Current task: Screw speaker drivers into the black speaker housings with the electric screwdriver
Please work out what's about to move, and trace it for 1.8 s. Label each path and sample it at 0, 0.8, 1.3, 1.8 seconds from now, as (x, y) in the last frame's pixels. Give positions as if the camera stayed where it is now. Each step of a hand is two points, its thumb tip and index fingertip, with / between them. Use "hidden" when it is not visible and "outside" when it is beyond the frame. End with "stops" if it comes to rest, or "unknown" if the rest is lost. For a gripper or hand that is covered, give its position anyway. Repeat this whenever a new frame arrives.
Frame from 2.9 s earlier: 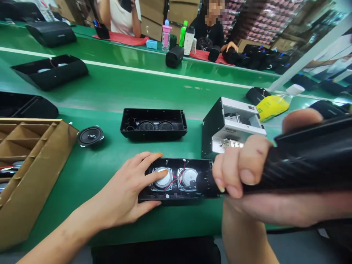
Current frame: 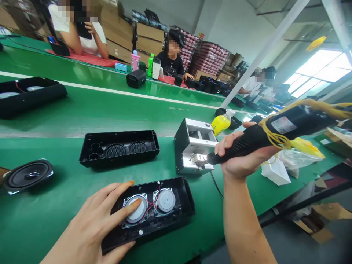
black electric screwdriver with yellow bands: (269, 134) (209, 174) (119, 232) (101, 227)
black speaker housing with two fitted drivers: (149, 211) (148, 208) (138, 213) (137, 213)
left hand: (124, 227)/(138, 202) (118, 238)/(131, 208) (128, 251)/(132, 212) (128, 251)/(132, 213)

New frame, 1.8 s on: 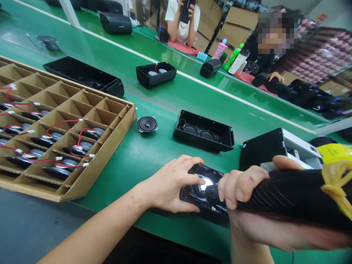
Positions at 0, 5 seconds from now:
black speaker housing with two fitted drivers: (209, 191) (214, 66)
round speaker driver with red wire: (147, 125) (164, 116)
left hand: (197, 213)/(205, 188) (152, 141)/(149, 129)
right hand: outside/(282, 159) (166, 114)/(168, 118)

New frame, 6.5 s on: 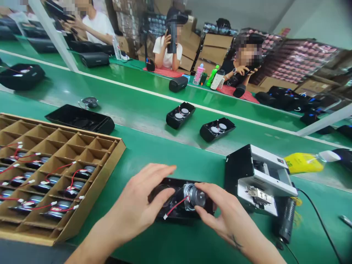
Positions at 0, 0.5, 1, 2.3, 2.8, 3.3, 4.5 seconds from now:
black speaker housing: (181, 200) (173, 195) (172, 194) (180, 188) stops
round speaker driver with red wire: (194, 197) (188, 196) (186, 195) (187, 189) (187, 189) (187, 189) hidden
round speaker driver with red wire: (90, 103) (90, 103) (90, 103) (90, 103) (110, 110) (132, 146) (140, 198)
left hand: (172, 189)/(179, 173) (155, 216)/(166, 177) (156, 210)/(166, 180) (114, 112)/(112, 104) (124, 103)/(121, 98) (147, 133)/(148, 119) (142, 197)/(150, 178)
right hand: (201, 203)/(195, 189) (190, 198)/(190, 189) (187, 199)/(188, 190) unknown

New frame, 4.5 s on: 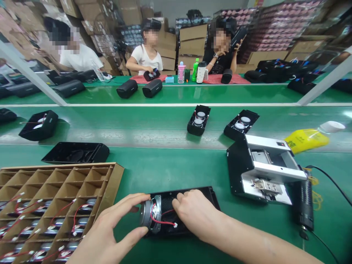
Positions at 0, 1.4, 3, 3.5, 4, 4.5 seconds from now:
black electric screwdriver with yellow bands: (305, 202) (305, 202) hidden outside outside outside
black speaker housing: (179, 213) (179, 213) (179, 208) (180, 208) (179, 210) (190, 216)
round speaker driver with red wire: hidden (192, 205) (214, 217) stops
round speaker driver with red wire: (151, 213) (173, 206) hidden hidden hidden (216, 220)
left hand: (143, 221)/(147, 199) (167, 211)/(174, 203) (188, 209)/(192, 196) (189, 209)/(193, 198) (193, 230)/(195, 197) (191, 221)/(209, 211)
right hand: (187, 216)/(181, 215) (192, 208)/(188, 211) unknown

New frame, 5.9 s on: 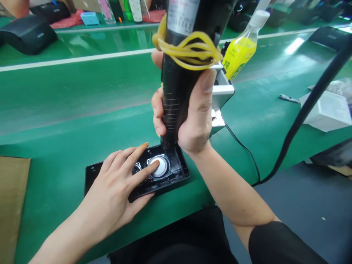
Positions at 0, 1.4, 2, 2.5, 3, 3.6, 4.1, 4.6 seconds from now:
black electric screwdriver with yellow bands: (184, 62) (138, 78) hidden hidden hidden (104, 78) (85, 91) (100, 113)
left hand: (149, 185)/(158, 165) (147, 183)/(158, 165) (138, 188)/(153, 170) (134, 190)/(153, 172) (144, 194)/(155, 172) (146, 194)/(155, 170) (145, 194)/(153, 170) (143, 193)/(153, 171)

